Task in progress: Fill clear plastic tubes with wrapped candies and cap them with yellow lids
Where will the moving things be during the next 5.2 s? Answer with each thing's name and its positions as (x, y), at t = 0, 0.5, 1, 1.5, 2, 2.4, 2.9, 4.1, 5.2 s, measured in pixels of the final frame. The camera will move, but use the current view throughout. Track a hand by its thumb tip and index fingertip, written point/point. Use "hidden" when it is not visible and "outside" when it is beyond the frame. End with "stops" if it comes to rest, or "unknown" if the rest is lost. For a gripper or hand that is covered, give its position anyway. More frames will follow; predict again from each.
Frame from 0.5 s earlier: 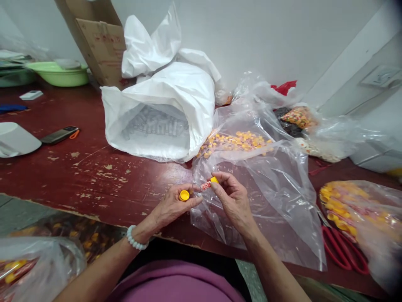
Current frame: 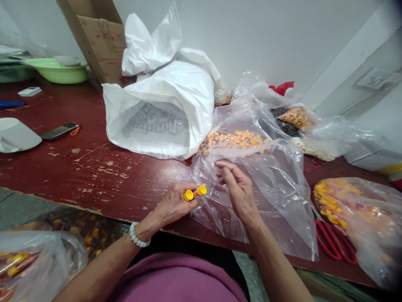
candy tube with yellow lid: (188, 195) (189, 199) (174, 207) hidden hidden hidden hidden hidden hidden
candy tube with yellow lid: (200, 191) (198, 195) (182, 202) hidden hidden hidden hidden hidden hidden
large clear plastic bag of wrapped candies: (254, 165) (254, 165) (254, 165) (254, 165) (254, 165) (254, 165) (228, 148) (232, 143) hidden
left hand: (203, 200)/(199, 204) (207, 207)/(202, 207) (189, 215)/(186, 214) (35, 242)/(31, 245) outside (191, 192)/(191, 171) (208, 178)/(215, 170) (206, 172)/(214, 161) (203, 164)/(204, 153)
right hand: (222, 170)/(215, 165) (224, 166)/(218, 162) (175, 225)/(178, 196) (157, 230)/(151, 208) (174, 207)/(167, 197) (253, 123)/(254, 119) (231, 112)/(231, 100) (260, 77)/(259, 77) unknown

